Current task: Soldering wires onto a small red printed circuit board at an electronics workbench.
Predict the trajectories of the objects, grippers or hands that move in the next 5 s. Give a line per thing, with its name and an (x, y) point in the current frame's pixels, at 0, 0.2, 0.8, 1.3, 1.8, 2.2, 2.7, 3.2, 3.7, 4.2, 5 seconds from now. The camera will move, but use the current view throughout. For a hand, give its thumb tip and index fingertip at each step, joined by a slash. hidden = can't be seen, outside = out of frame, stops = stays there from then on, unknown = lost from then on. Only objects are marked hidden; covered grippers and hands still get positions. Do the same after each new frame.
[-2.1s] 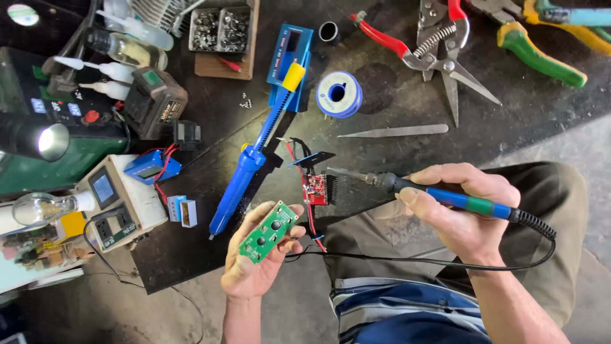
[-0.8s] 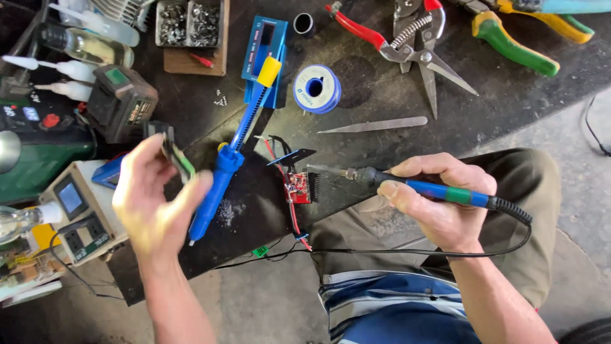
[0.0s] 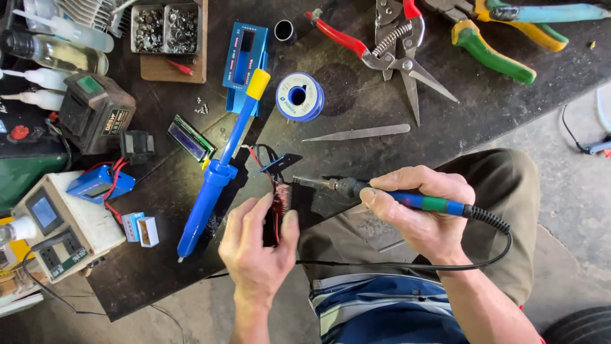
small red circuit board with wires and blue end plates: (282, 200) (278, 200) (275, 195) (272, 195) stops
left hand: (289, 212)/(269, 198) (283, 215)/(273, 200) (274, 214)/(268, 202) (274, 214)/(271, 201) (272, 214)/(270, 200) (272, 215)/(270, 200) (270, 213)/(268, 199) (272, 212)/(269, 199) (274, 212)/(269, 197) stops
right hand: (365, 190)/(377, 183) (361, 197)/(373, 190) (364, 197)/(377, 189) (365, 195)/(374, 188) (362, 197)/(373, 191) (369, 195)/(381, 185) (362, 196)/(371, 191) (363, 200)/(375, 196) (362, 200)/(374, 194) (360, 204)/(373, 201) (364, 202)/(378, 198)

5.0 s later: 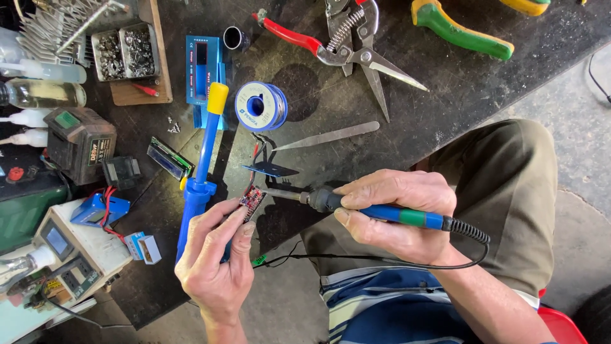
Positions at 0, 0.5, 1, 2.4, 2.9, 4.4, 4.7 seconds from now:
small red circuit board with wires and blue end plates: (252, 203) (253, 201) (254, 201) (252, 198) (247, 196) (238, 205) (237, 212)
left hand: (250, 224)/(244, 210) (250, 222)/(245, 210) (247, 221)/(244, 210) (246, 219)/(245, 205) (238, 215)/(237, 204) (251, 228)/(240, 224) (259, 225)/(251, 234)
right hand: (336, 211)/(349, 206) (334, 212)/(345, 206) (340, 212)/(350, 204) (336, 213)/(345, 203) (336, 211)/(352, 207) (340, 207)/(351, 193) (341, 207)/(353, 192)

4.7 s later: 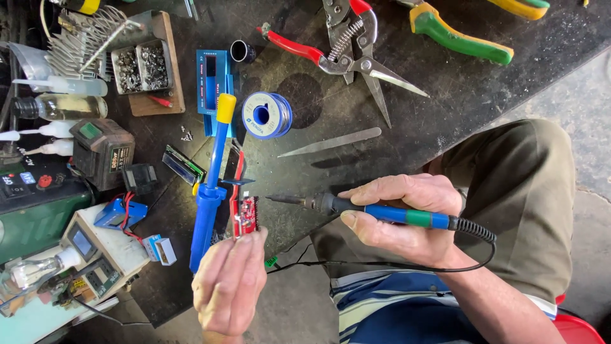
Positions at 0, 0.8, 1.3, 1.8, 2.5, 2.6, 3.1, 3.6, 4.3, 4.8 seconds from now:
blue-handled soldering iron: (370, 211) (368, 213) (368, 213) (361, 211) (369, 209) (370, 212) (357, 229) (348, 234) stops
small red circuit board with wires and blue end plates: (245, 216) (258, 213) (260, 215) (251, 209) (261, 201) (255, 212) (261, 211) stops
left hand: (266, 229)/(258, 238) (264, 228)/(268, 234) (265, 227)/(269, 234) (262, 230)/(264, 234) (263, 209)/(258, 215) (256, 216)/(252, 220) (262, 218)/(256, 223) (263, 219)/(257, 222) stops
right hand: (344, 212)/(356, 197) (340, 214)/(353, 204) (340, 214)/(351, 204) (335, 208)/(347, 199) (350, 201)/(356, 194) (347, 203)/(353, 195) (335, 220)/(344, 218) (323, 225)/(332, 222) stops

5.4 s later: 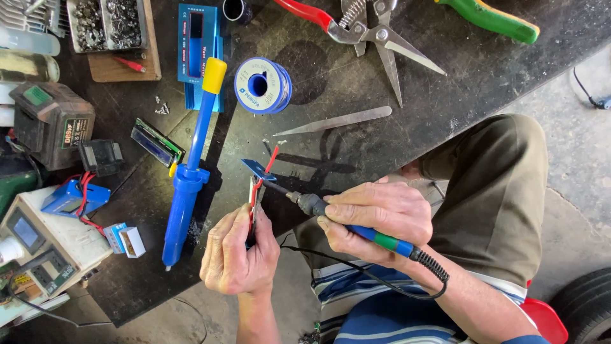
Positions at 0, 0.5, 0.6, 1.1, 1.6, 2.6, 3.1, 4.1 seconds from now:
blue-handled soldering iron: (347, 225) (348, 224) (348, 224) (351, 221) (348, 218) (347, 218) (370, 207) (368, 208)
small red circuit board with wires and blue end plates: (255, 196) (250, 199) (250, 199) (252, 196) (250, 201) (243, 206) (229, 206) (239, 206)
left hand: (257, 203)/(248, 210) (253, 204)/(245, 214) (253, 205)/(244, 216) (254, 202)/(245, 212) (254, 208)/(244, 216) (249, 206)/(239, 215) (238, 216)/(229, 208) (246, 218)/(240, 210)
right hand: (320, 213)/(330, 208) (320, 212)/(334, 210) (319, 211)/(333, 210) (323, 208)/(337, 206) (322, 204)/(333, 204) (322, 209)/(339, 206) (350, 207)/(360, 200) (348, 210)/(361, 201)

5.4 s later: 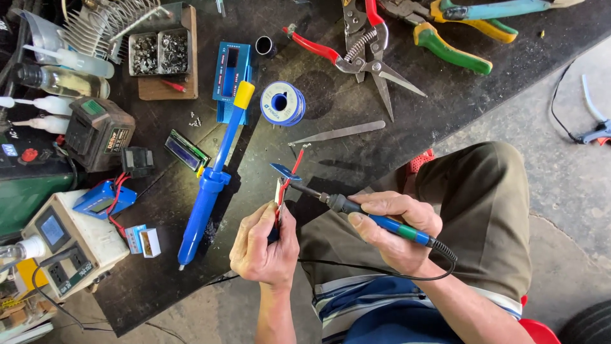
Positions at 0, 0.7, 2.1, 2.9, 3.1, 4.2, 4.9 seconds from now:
blue-handled soldering iron: (372, 218) (392, 205) (366, 227) (367, 227) (362, 231) (364, 234) (365, 239)
right hand: (353, 219)/(367, 213) (374, 203)/(384, 199) (345, 222)/(358, 217) (347, 218)/(361, 217) (341, 224)/(356, 219) (342, 223)/(359, 227) (337, 230)/(359, 230)

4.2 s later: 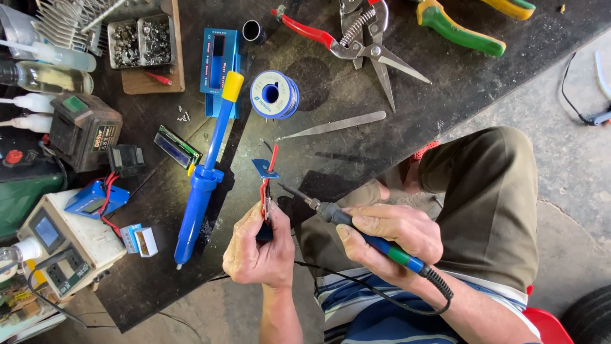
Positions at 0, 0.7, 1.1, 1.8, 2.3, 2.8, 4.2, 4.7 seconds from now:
blue-handled soldering iron: (365, 234) (365, 240) (363, 232) (362, 230) (378, 201) (370, 204) stops
small red circuit board with wires and blue end plates: (265, 200) (266, 200) (268, 199) (266, 200) (250, 197) (254, 199) stops
left hand: (270, 202)/(263, 208) (271, 201)/(265, 209) (270, 201)/(266, 211) (270, 200)/(266, 213) (253, 209)/(249, 203) (258, 211)/(255, 205) stops
right hand: (341, 223)/(359, 227) (336, 231)/(358, 231) (337, 220)/(357, 223) (339, 215)/(356, 217) (360, 197)/(372, 196) (352, 204)/(365, 203) stops

